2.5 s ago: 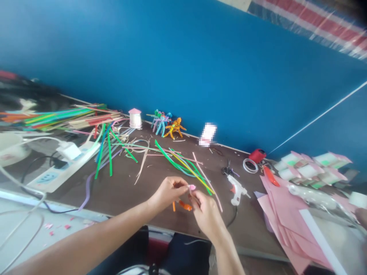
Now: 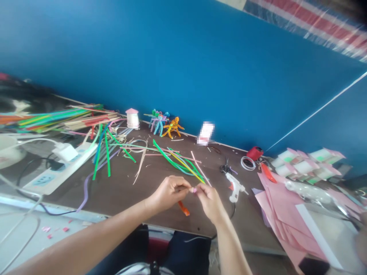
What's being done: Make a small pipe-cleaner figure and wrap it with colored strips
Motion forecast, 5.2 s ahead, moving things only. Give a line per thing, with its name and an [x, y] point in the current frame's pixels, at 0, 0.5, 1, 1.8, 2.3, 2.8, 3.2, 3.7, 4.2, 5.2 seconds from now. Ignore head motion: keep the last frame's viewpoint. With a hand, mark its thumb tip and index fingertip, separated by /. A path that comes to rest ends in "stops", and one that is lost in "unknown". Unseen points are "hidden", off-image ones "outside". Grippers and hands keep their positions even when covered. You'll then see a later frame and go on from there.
right hand: [195, 187]/[194, 197] [197, 184]/[194, 193] [193, 198]/[187, 198] [195, 193]/[190, 192] [193, 196]/[188, 196] [195, 197]/[192, 200] [197, 198]/[192, 200] [198, 196]/[193, 200] [197, 191]/[194, 194] [197, 190]/[192, 193]

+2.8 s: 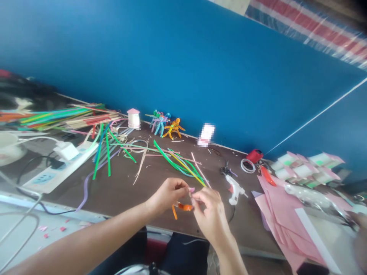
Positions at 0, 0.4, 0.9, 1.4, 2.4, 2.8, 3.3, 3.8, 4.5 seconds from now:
orange and beige pipe-cleaner figure: [179, 205] [176, 206] [177, 208] [182, 206] [180, 211] [178, 208] [177, 212] [181, 214] [182, 215]
left hand: [192, 188]/[189, 195] [192, 189]/[188, 194] [189, 188]/[186, 192] [195, 193]/[192, 194] [193, 188]/[189, 197] [193, 185]/[188, 194] [194, 197]/[190, 201] [193, 197]/[191, 202] [188, 199]/[188, 204]
right hand: [196, 198]/[192, 202] [197, 199]/[192, 202] [198, 198]/[194, 201] [197, 193]/[195, 195] [197, 192]/[193, 194] [199, 194]/[194, 195] [200, 196]/[195, 199] [194, 195]/[193, 204] [199, 196]/[197, 206]

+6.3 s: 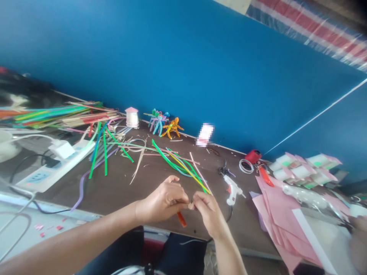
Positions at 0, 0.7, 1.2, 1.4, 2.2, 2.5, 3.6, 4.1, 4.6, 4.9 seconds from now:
orange and beige pipe-cleaner figure: [181, 218] [182, 208] [180, 209] [181, 210] [181, 212] [184, 209] [169, 214] [178, 218] [172, 211] [173, 207]
left hand: [188, 203]/[188, 209] [184, 192]/[184, 198] [183, 197]/[185, 202] [182, 200]/[186, 206] [186, 196]/[185, 201] [184, 198]/[187, 203] [188, 199]/[184, 202] [182, 200]/[182, 206] [187, 197]/[184, 197] [184, 196]/[184, 193]
right hand: [193, 195]/[192, 210] [189, 204]/[186, 206] [192, 200]/[193, 208] [192, 199]/[194, 210] [195, 201]/[193, 198] [193, 204]/[193, 206] [192, 201]/[188, 200] [190, 203]/[190, 208] [187, 195]/[185, 192] [189, 193]/[188, 188]

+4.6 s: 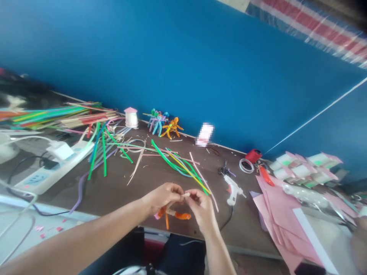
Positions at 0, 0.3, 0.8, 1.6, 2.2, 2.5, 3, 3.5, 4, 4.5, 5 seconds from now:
orange and beige pipe-cleaner figure: [171, 212] [173, 208] [176, 198] [180, 196] [178, 192] [178, 193] [185, 195] [175, 196] [186, 201] [175, 197] [175, 194]
left hand: [187, 198]/[184, 198] [184, 197]/[184, 194] [180, 191]/[182, 190] [181, 198]/[183, 192] [178, 189]/[176, 190] [180, 191]/[177, 192] [182, 189]/[189, 179] [183, 185]/[183, 182] [187, 192]/[195, 184] [183, 189]/[183, 175] [181, 186]/[184, 188]
right hand: [187, 196]/[185, 193] [188, 193]/[188, 188] [190, 185]/[189, 188] [192, 185]/[189, 184] [193, 192]/[191, 183] [193, 191]/[190, 185] [193, 188]/[189, 186] [189, 190]/[185, 189] [191, 188]/[188, 189] [188, 189]/[187, 190] [191, 188]/[188, 187]

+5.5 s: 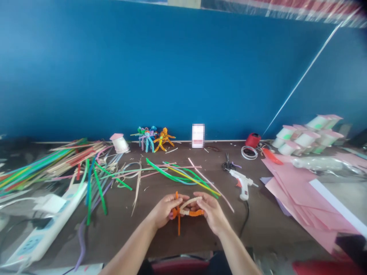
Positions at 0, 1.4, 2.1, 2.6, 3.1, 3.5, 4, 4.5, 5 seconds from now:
long pale pink pipe cleaner: [213, 186] [213, 186] [213, 186] [210, 182] [223, 178] [205, 199] [208, 214] [212, 227] [216, 236]
left hand: [184, 198]/[188, 198] [186, 207]/[188, 195] [191, 203]/[192, 206] [187, 196]/[187, 196] [185, 195]/[184, 201] [188, 198]/[187, 199] [191, 202]/[190, 205] [186, 202]/[185, 199] [185, 195]/[186, 192]
right hand: [198, 198]/[195, 195] [197, 198]/[195, 196] [194, 197]/[191, 198] [204, 176]/[201, 177] [212, 172]/[209, 170] [193, 193]/[195, 199] [193, 195]/[195, 200] [199, 207]/[198, 208] [203, 216]/[199, 211]

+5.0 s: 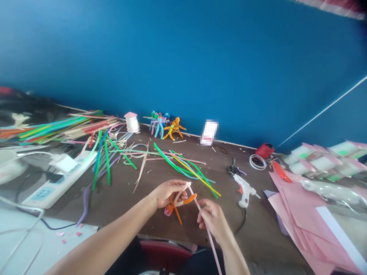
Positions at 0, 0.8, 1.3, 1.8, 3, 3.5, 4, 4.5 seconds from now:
orange and beige pipe-cleaner figure: [177, 203] [178, 208] stops
white hot glue gun: [245, 189] [245, 189] [245, 189] [245, 189] [230, 183] [216, 187] [237, 182] [241, 189]
left hand: [186, 186]/[187, 184] [192, 192]/[192, 191] [192, 192]/[193, 192] [193, 194]/[192, 194] [196, 198]/[192, 197] [195, 198]/[193, 199] [194, 196]/[191, 196] [195, 196]/[191, 195]
right hand: [200, 211]/[196, 205] [192, 192]/[193, 198] [193, 194]/[194, 198] [192, 194]/[192, 197] [235, 197]/[237, 198] [226, 199]/[229, 198] [242, 193]/[244, 195] [201, 197]/[199, 198]

